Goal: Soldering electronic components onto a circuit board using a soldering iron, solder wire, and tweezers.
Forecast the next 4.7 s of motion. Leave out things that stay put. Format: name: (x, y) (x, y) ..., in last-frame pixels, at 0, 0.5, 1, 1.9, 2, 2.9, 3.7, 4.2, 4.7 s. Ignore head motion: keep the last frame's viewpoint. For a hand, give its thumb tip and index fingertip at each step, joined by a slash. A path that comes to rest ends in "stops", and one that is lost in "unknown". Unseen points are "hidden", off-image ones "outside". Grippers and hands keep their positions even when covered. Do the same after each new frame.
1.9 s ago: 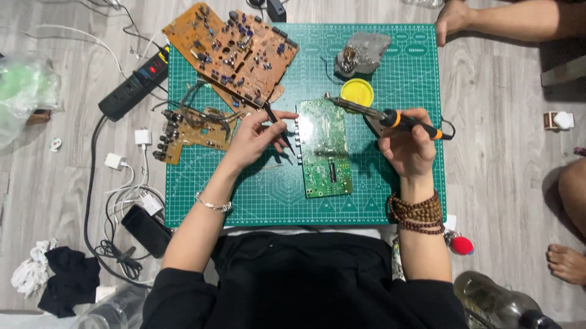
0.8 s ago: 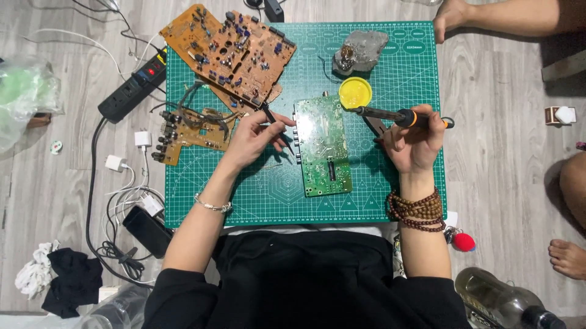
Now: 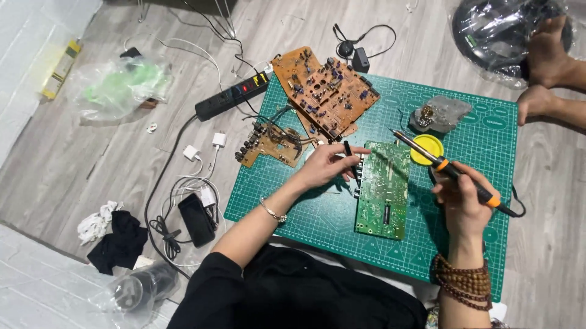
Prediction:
black and orange soldering iron: (445, 167) (437, 162) (436, 161) (450, 162) (461, 163) (476, 146) (464, 149) stops
black tweezers: (353, 164) (370, 167) (383, 165) (366, 152) (361, 151) (359, 156) stops
left hand: (358, 162)/(367, 153) (378, 165)/(375, 171) (390, 165)/(387, 170) (375, 150)/(377, 154) (366, 147)/(368, 152) (366, 154)/(364, 160) (360, 148)/(357, 154) stops
right hand: (464, 177)/(458, 164) (443, 178)/(446, 160) (444, 178)/(447, 162) (472, 173)/(462, 159) (492, 174)/(477, 161) (496, 150)/(487, 142) (477, 154)/(471, 145) (474, 157)/(469, 148) (472, 158)/(468, 149)

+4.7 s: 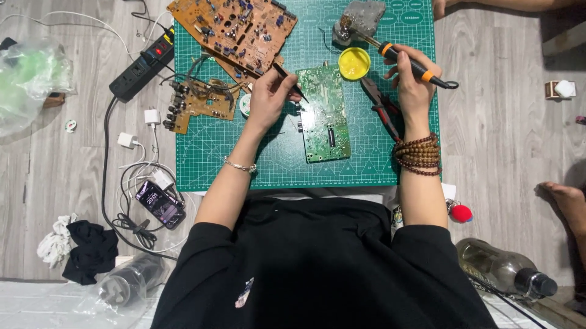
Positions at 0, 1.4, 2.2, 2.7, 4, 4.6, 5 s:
black and orange soldering iron: (391, 52) (390, 51) (389, 54) (410, 40) (394, 44) (382, 51) (379, 52)
right hand: (399, 54)/(395, 46) (400, 54)/(395, 46) (401, 54)/(395, 50) (426, 44)/(426, 38) (409, 46)/(405, 40) (388, 59)/(389, 47) (385, 61)/(385, 50)

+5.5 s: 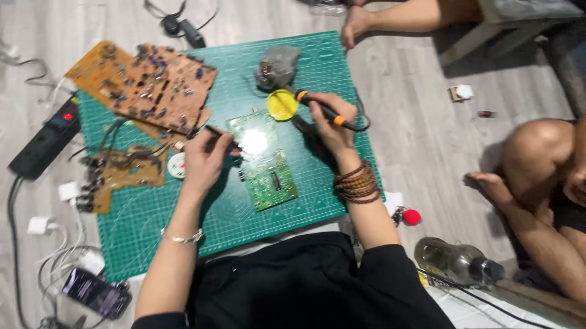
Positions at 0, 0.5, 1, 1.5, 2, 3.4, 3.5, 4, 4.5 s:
black and orange soldering iron: (304, 98) (308, 98) (306, 97) (305, 97) (307, 97) (315, 93) (315, 94) (316, 97) (321, 95)
right hand: (313, 103)/(307, 98) (315, 99)/(310, 96) (314, 99)/(310, 96) (315, 97)/(310, 94) (317, 99)/(312, 95) (327, 94)/(321, 89) (326, 96)/(321, 89) (324, 102)/(320, 92) (336, 93)/(326, 91)

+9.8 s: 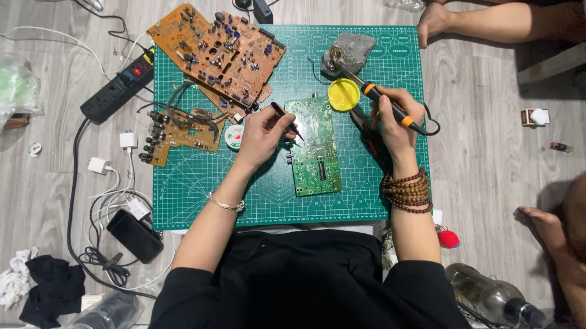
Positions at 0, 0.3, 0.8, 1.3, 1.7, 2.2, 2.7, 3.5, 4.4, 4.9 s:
right hand: (383, 95)/(376, 88) (385, 94)/(378, 88) (391, 93)/(383, 87) (389, 91)/(383, 83) (379, 92)/(377, 82) (372, 96)/(372, 87) (369, 99)/(369, 87) (373, 99)/(370, 92) stops

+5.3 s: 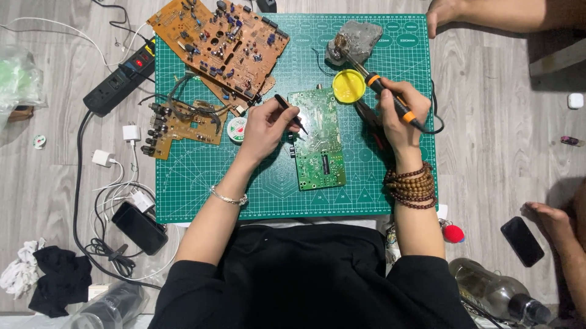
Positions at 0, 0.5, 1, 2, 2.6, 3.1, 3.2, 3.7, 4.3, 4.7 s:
black and orange soldering iron: (375, 83) (394, 75) (382, 78) stops
right hand: (385, 89)/(381, 82) (416, 77)/(403, 72) (391, 85)/(387, 75) (402, 81)/(391, 73) (399, 83)/(389, 75) stops

